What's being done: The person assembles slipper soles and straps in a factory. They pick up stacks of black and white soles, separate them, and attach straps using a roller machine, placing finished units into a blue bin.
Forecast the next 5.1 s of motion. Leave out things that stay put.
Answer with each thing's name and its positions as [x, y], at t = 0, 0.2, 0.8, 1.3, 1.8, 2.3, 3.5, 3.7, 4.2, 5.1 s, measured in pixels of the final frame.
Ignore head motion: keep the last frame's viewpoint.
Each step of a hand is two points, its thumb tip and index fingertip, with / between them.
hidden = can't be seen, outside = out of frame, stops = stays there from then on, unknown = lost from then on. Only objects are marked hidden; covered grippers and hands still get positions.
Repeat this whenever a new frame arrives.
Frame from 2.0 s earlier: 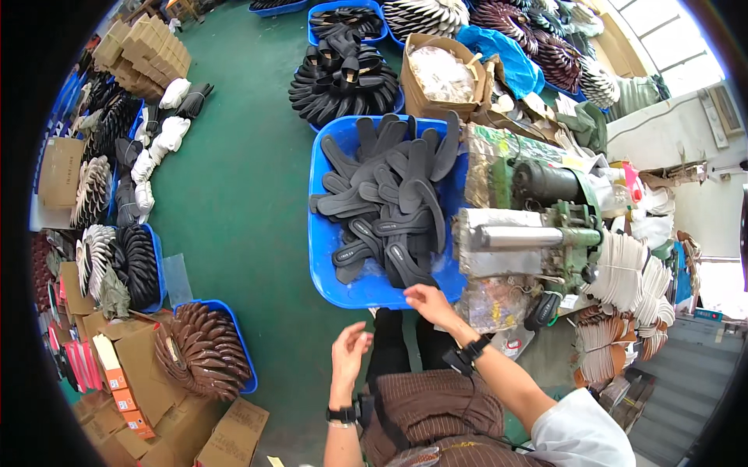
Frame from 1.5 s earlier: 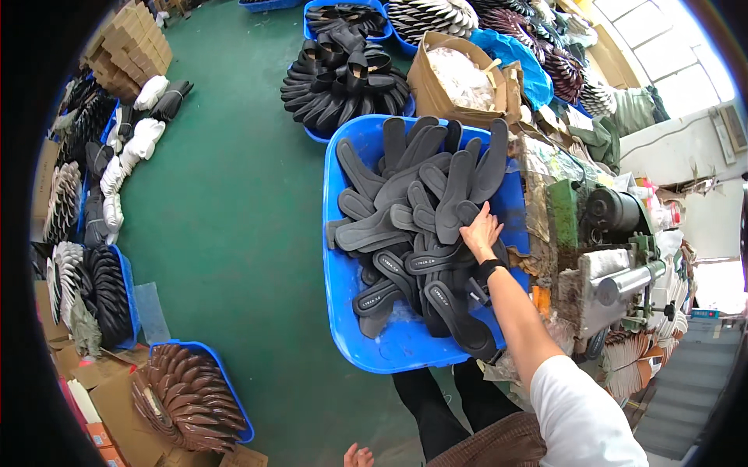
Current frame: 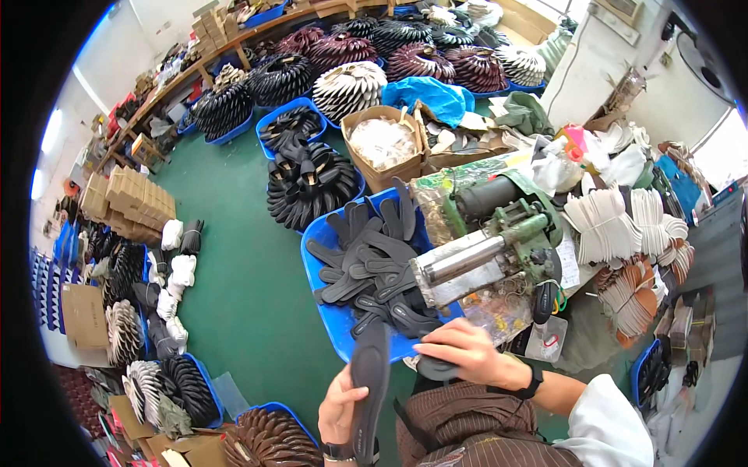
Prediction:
black insole: [437, 367] [481, 325] [456, 242] hidden hidden hidden hidden hidden hidden hidden
black insole: [369, 385] [365, 382] [453, 313] [462, 296] hidden hidden hidden hidden hidden hidden
stack of black insoles: [543, 300] [543, 300] [543, 300] [543, 300] [544, 283] [592, 280] [504, 336] [478, 343] [457, 344] [395, 372]
left hand: [363, 388]/[361, 353] [363, 372]/[359, 346] [459, 325]/[445, 307] [456, 331]/[442, 321] [465, 350]/[457, 343] [584, 292]/[580, 283] [510, 357]/[475, 325] [483, 360]/[467, 334] [450, 365]/[437, 342] [398, 380]/[397, 368]
right hand: [437, 362]/[420, 351] [485, 376]/[471, 385] [479, 342]/[476, 327] [478, 309]/[476, 306] [529, 286]/[554, 285] [594, 319]/[602, 309] [508, 374]/[518, 304] [494, 374]/[503, 312] [495, 350]/[508, 305] [470, 323]/[474, 306]

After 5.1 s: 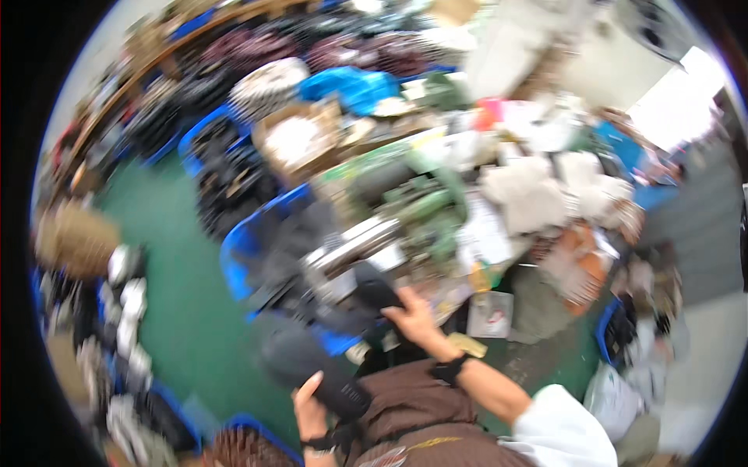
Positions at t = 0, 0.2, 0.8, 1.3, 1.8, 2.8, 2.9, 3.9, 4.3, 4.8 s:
stack of black insoles: [310, 368] [318, 353] [340, 342] [347, 344] [345, 342] [339, 349] [341, 348] hidden hidden hidden
black insole: [376, 292] [363, 297] [389, 308] hidden hidden hidden hidden hidden hidden hidden
black insole: hidden hidden hidden [399, 295] [381, 265] hidden hidden hidden hidden hidden
large bundle of white insoles: [522, 194] [522, 194] [522, 194] [522, 194] [522, 194] [522, 194] [522, 194] [522, 194] [530, 195] [518, 229]
left hand: [317, 376]/[317, 364] [318, 370]/[321, 359] [342, 352]/[341, 336] [369, 345]/[360, 329] [356, 334]/[363, 321] [344, 333]/[358, 319] [343, 333]/[358, 319] [347, 334]/[342, 325] [448, 297]/[439, 292] [526, 257]/[490, 239]
right hand: [384, 311]/[388, 293] [379, 316]/[382, 296] [390, 306]/[395, 300] [406, 289]/[407, 287] [393, 293]/[393, 298] [404, 287]/[405, 291] [398, 291]/[397, 294] [517, 248]/[526, 239] [530, 206]/[549, 180] [543, 231]/[545, 206]

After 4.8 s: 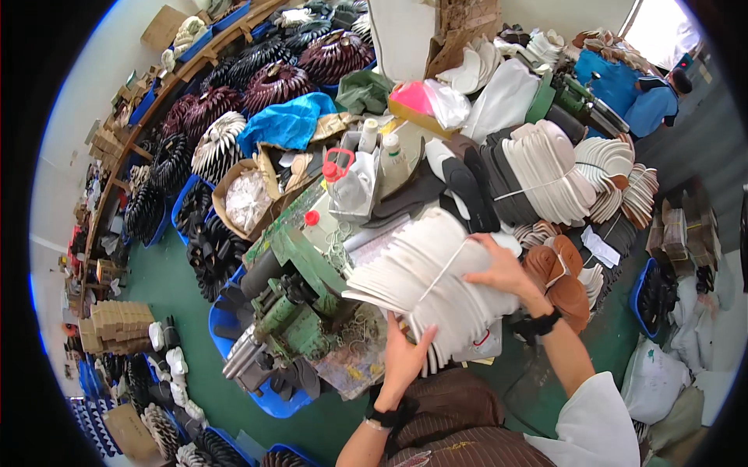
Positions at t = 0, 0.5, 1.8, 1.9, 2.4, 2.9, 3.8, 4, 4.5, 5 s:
large bundle of white insoles: [430, 284] [415, 290] stops
few white insoles: hidden hidden hidden hidden hidden [437, 252] [453, 236] stops
pale pink insole: hidden hidden hidden hidden hidden hidden [464, 184] [459, 198] [441, 174] [441, 174]
left hand: [433, 328]/[391, 306] [425, 297]/[411, 282] [369, 249]/[369, 245] [374, 251]/[377, 246] [386, 269]/[386, 258] [426, 301]/[418, 275] [431, 302]/[422, 276] unknown
right hand: [468, 278]/[475, 235] [426, 308]/[448, 249] [423, 315]/[439, 266] [424, 314]/[441, 265] [420, 313]/[440, 262] [444, 272]/[444, 249] [471, 206]/[468, 197] [471, 221]/[466, 210] [448, 255]/[467, 239] [428, 310]/[444, 251]

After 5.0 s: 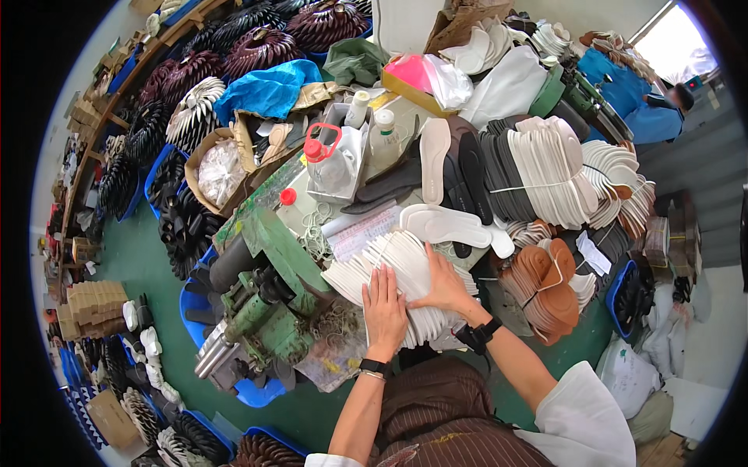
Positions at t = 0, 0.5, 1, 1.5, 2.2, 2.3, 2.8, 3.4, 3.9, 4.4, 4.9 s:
large bundle of white insoles: [400, 286] [401, 286] [400, 297] [418, 280] stops
stack of cream insoles: hidden hidden [423, 273] [471, 243] [237, 412] [231, 418] [231, 417] [220, 425] [232, 424] [225, 418] [220, 413]
left hand: [402, 296]/[387, 270] [395, 299]/[379, 270] [391, 296]/[370, 266] [421, 300]/[385, 271] [283, 448]/[222, 419] [270, 454]/[218, 426] [244, 441]/[212, 426] [219, 445]/[208, 426] [234, 446]/[220, 418] [246, 435]/[213, 425] [238, 425]/[216, 421]
right hand: [411, 305]/[432, 242] [408, 306]/[435, 248] [431, 300]/[438, 240] [484, 279]/[533, 211] [285, 451]/[264, 395] [275, 454]/[256, 406] [260, 439]/[256, 407] [272, 399]/[270, 376] [266, 388]/[269, 380] [248, 444]/[247, 416] [266, 422]/[257, 407]

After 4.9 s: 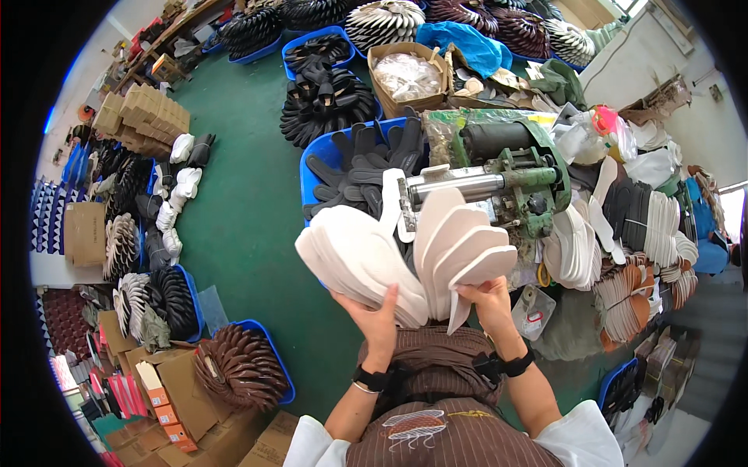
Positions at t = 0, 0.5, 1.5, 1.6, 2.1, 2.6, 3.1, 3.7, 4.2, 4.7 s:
stack of cream insoles: [365, 264] [331, 275] [387, 278] [391, 279] [410, 268] [365, 282] [383, 286] [401, 275] [374, 287] [392, 287]
few cream insoles: [459, 251] [484, 246] [458, 238] [450, 210] hidden hidden hidden hidden hidden hidden
few cream insoles: hidden hidden hidden hidden hidden [478, 220] [466, 256] hidden hidden hidden
few cream insoles: hidden hidden hidden hidden hidden hidden hidden hidden [462, 264] [461, 246]
left hand: [394, 287]/[331, 275] [343, 287]/[307, 274] [394, 298]/[366, 270] [401, 295]/[368, 270] [412, 301]/[400, 271] [353, 313]/[375, 274] [386, 322]/[402, 290] [434, 305]/[407, 278] [378, 304]/[393, 276] [398, 310]/[394, 280]
right hand: [455, 291]/[459, 269] [474, 276]/[477, 262] [454, 253]/[451, 252] [428, 282]/[434, 265] [440, 291]/[456, 253] [468, 252]/[475, 232] [456, 276]/[457, 262] [424, 294]/[425, 275] [463, 286]/[469, 262] [458, 250]/[451, 248]

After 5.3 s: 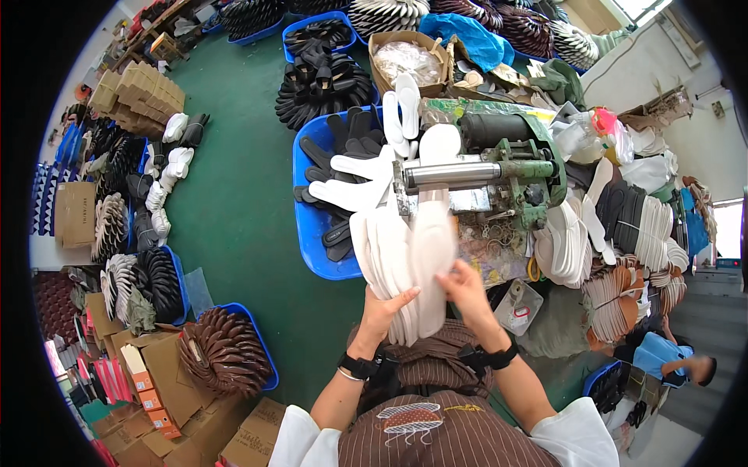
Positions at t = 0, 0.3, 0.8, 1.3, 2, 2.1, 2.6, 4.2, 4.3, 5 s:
stack of cream insoles: [386, 269] [396, 270] [391, 269] [395, 268] [400, 268] [401, 267] [388, 263] hidden hidden hidden
cream insole: [431, 259] [441, 202] hidden hidden hidden hidden hidden hidden hidden hidden
left hand: [415, 288]/[404, 264] [406, 285]/[399, 260] [403, 282]/[393, 259] [397, 279]/[400, 263] [408, 272]/[415, 265] [414, 273]/[416, 264] [401, 265]/[397, 254] [506, 280]/[499, 259] [511, 277]/[501, 256] [554, 250]/[537, 240]
right hand: [439, 269]/[438, 265] [433, 262]/[430, 259] [453, 253]/[446, 258] [453, 239]/[448, 240] [467, 245]/[462, 247] [469, 232]/[463, 233] [456, 257]/[454, 253] [539, 242]/[571, 231] [538, 243]/[569, 231] [578, 246]/[576, 227]

